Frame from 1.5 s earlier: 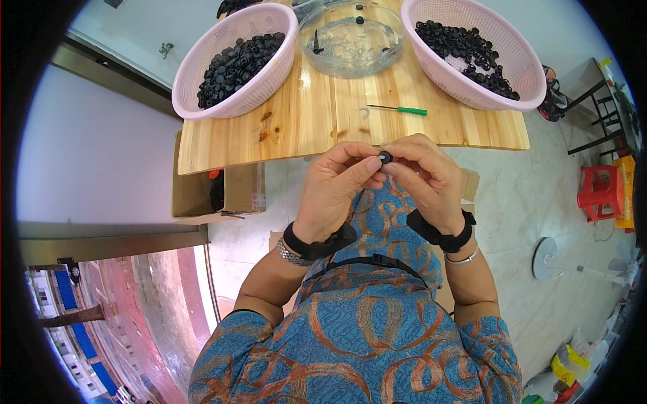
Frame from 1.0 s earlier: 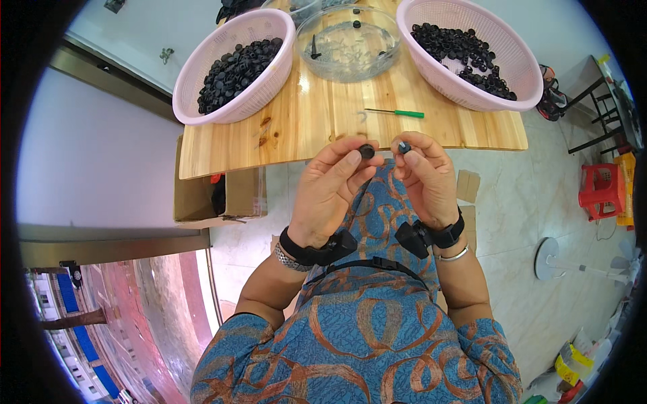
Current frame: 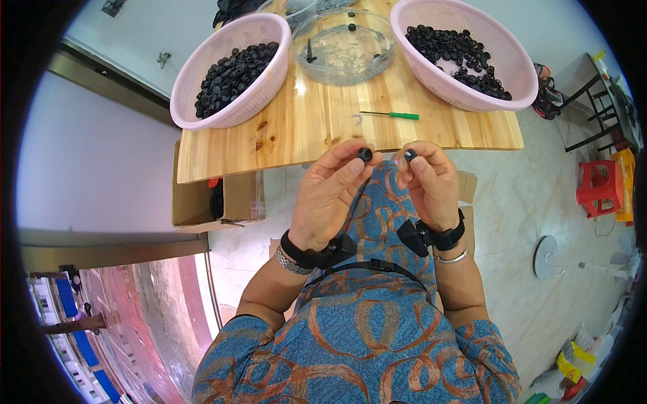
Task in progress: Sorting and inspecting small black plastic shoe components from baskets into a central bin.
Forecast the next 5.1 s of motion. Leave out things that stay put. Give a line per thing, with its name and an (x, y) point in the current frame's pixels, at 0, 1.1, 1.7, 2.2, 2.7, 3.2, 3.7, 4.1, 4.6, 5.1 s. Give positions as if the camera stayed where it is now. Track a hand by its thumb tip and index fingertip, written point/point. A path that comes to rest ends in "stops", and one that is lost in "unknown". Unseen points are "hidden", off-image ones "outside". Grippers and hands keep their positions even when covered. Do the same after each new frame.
black plastic cap: (365, 155) (354, 160) (360, 162) (365, 168) (368, 172) (371, 186) (378, 200) (374, 188) (364, 182) (336, 158)
black plastic insert with metal pin: (409, 155) (371, 165) (370, 168) (369, 170) (371, 173) hidden hidden hidden hidden hidden
left hand: (355, 162)/(360, 142) (344, 167)/(343, 140) (350, 171)/(351, 145) (351, 175)/(355, 157) (356, 179)/(360, 161) (357, 188)/(363, 173) (361, 197)/(369, 191) (357, 186)/(366, 180) (346, 179)/(357, 172) (314, 163)/(325, 150)
right hand: (417, 163)/(408, 146) (374, 177)/(381, 164) unknown

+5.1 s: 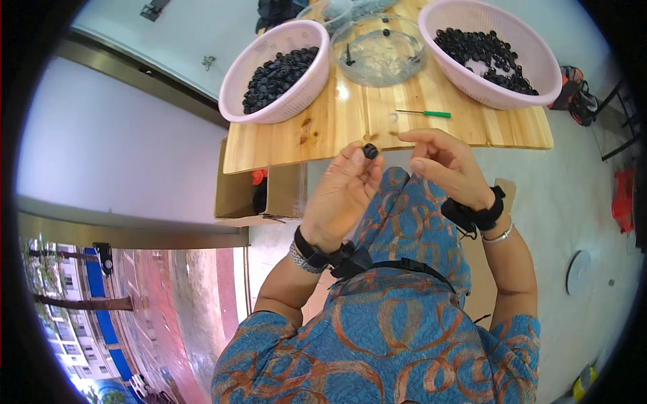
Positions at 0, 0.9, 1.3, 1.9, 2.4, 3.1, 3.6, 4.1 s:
small black plastic disc: hidden hidden hidden (319, 4) (341, 6) (373, 163) (346, 139) (362, 122)
left hand: (349, 155)/(360, 144) (312, 17)/(313, 14) (328, 32)/(329, 30) (322, 8)/(322, 4) (333, 10)/(337, 6) (362, 166)/(374, 153) (337, 144)/(346, 133) (350, 127)/(360, 116)
right hand: (413, 169)/(402, 149) (437, 134)/(434, 125) (437, 147)/(437, 134) (435, 143)/(432, 134) (426, 109)/(425, 99) (376, 70)/(378, 66) (371, 53)/(372, 51) (372, 33)/(375, 36)

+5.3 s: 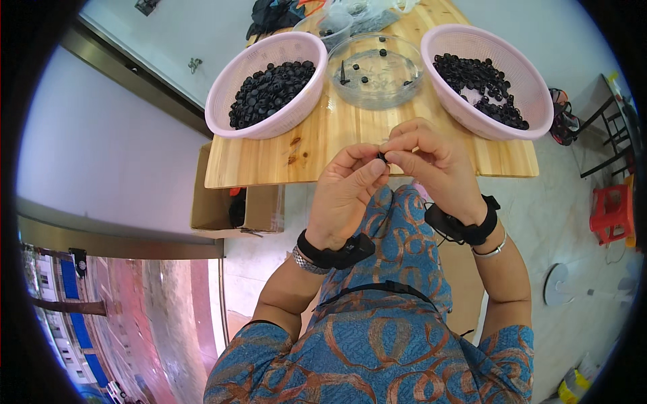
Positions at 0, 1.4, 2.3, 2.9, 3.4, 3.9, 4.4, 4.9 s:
small black plastic disc: (382, 158) (398, 173) (389, 163) (406, 140) (400, 157) (401, 164) (414, 173) (415, 179)
black plastic cap: hidden hidden hidden (440, 125) (405, 160) (403, 164) (415, 174) (414, 180)
small metal pin: (384, 153) (399, 169) (391, 158) (407, 135) (400, 153) (401, 163) (416, 170) (417, 177)
left hand: (373, 164)/(374, 149) (389, 177)/(396, 164) (379, 169)/(387, 155) (394, 151)/(397, 133) (390, 164)/(397, 146) (391, 171)/(402, 151) (404, 184)/(410, 166) (402, 188)/(406, 172)
right hand: (396, 157)/(390, 151) (487, 102)/(489, 97) (472, 87)/(474, 89) (452, 123)/(447, 119) (415, 166)/(410, 154) (408, 179)/(410, 159) (422, 181)/(421, 168) (418, 191)/(420, 173)

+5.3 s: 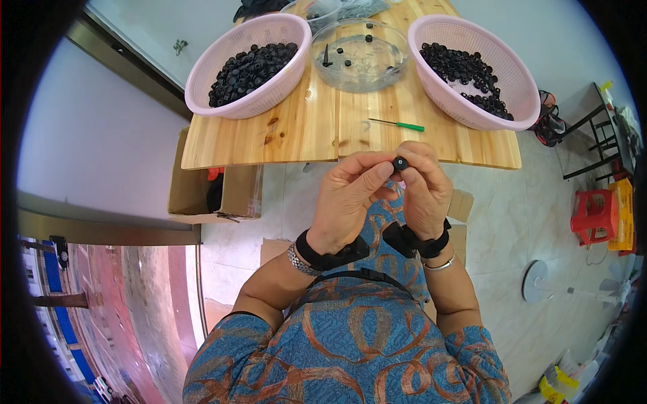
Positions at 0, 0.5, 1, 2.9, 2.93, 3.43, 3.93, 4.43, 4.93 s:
small black plastic disc: (400, 163) (403, 164) (409, 160) (383, 166) (383, 166) (392, 170) (388, 168) (390, 170) (394, 172)
black plastic cap: (399, 164) (401, 165) (372, 151) (373, 164) (374, 164) (370, 163) (374, 163) (375, 162) (366, 154)
small metal pin: (400, 162) (404, 162) (406, 159) hidden hidden (385, 167) (382, 167) hidden hidden
left hand: (381, 168)/(390, 156) (386, 171)/(389, 159) (362, 161)/(369, 137) (364, 174)/(371, 151) (365, 175)/(372, 152) (359, 167)/(369, 151) (365, 171)/(369, 150) (371, 177)/(369, 153) (356, 162)/(360, 141)

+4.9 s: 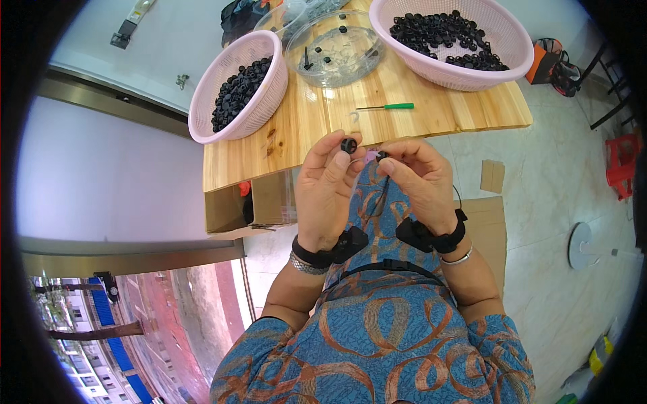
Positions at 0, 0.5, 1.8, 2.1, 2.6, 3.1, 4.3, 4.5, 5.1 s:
small black plastic disc: (382, 157) (365, 150) (360, 150) (357, 152) (354, 152) (355, 153) hidden hidden hidden
black plastic cap: (349, 145) (348, 145) (356, 149) (354, 152) (351, 151) (352, 152) (364, 153) (295, 133) hidden
left hand: (340, 156)/(341, 134) (336, 155)/(342, 134) (347, 161)/(350, 139) (345, 163)/(349, 141) (339, 160)/(347, 141) (340, 159)/(349, 142) (346, 156)/(356, 146) (280, 141)/(281, 126) (278, 28)/(285, 21)
right hand: (387, 165)/(386, 149) (369, 159)/(375, 150) (371, 164)/(375, 150) (369, 164)/(371, 151) (365, 165)/(365, 149) (370, 165)/(364, 147) (374, 169)/(373, 145) (383, 162)/(378, 140) (384, 145)/(381, 132)

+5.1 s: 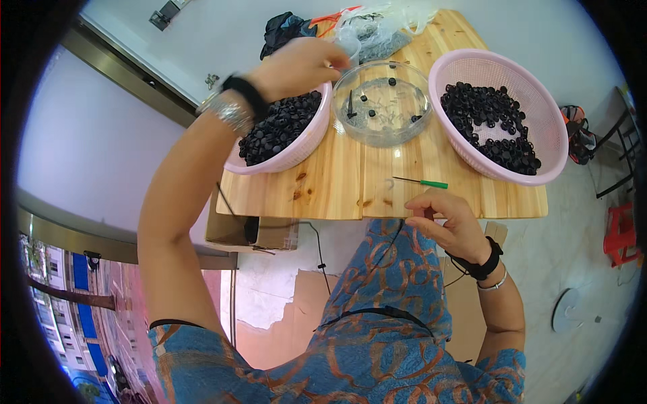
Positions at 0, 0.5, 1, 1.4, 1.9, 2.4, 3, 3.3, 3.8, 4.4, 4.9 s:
small black plastic disc: (363, 98) (361, 80) (359, 55) hidden hidden hidden (345, 157) (370, 177) (388, 195) (391, 203) (394, 212)
small metal pin: hidden hidden hidden hidden hidden hidden (369, 138) (384, 172) (398, 195) (399, 204) hidden
left hand: (335, 72)/(341, 64) (372, 94)/(371, 93) (369, 64)/(370, 58) (345, 140)/(349, 137) (350, 154)/(352, 152) (345, 148)/(353, 138) (338, 162)/(343, 148) (357, 183)/(362, 165) (375, 200)/(382, 182) (380, 208)/(385, 189) (388, 217)/(390, 197)
right hand: (414, 224)/(414, 211) (426, 230)/(429, 215) (394, 111)/(391, 107) (378, 120)/(382, 115) (387, 121)/(386, 118) (385, 105)/(385, 103) (384, 127)/(371, 122) (398, 168)/(387, 158) (412, 194)/(405, 184) (412, 211)/(410, 193) (410, 222)/(403, 208)

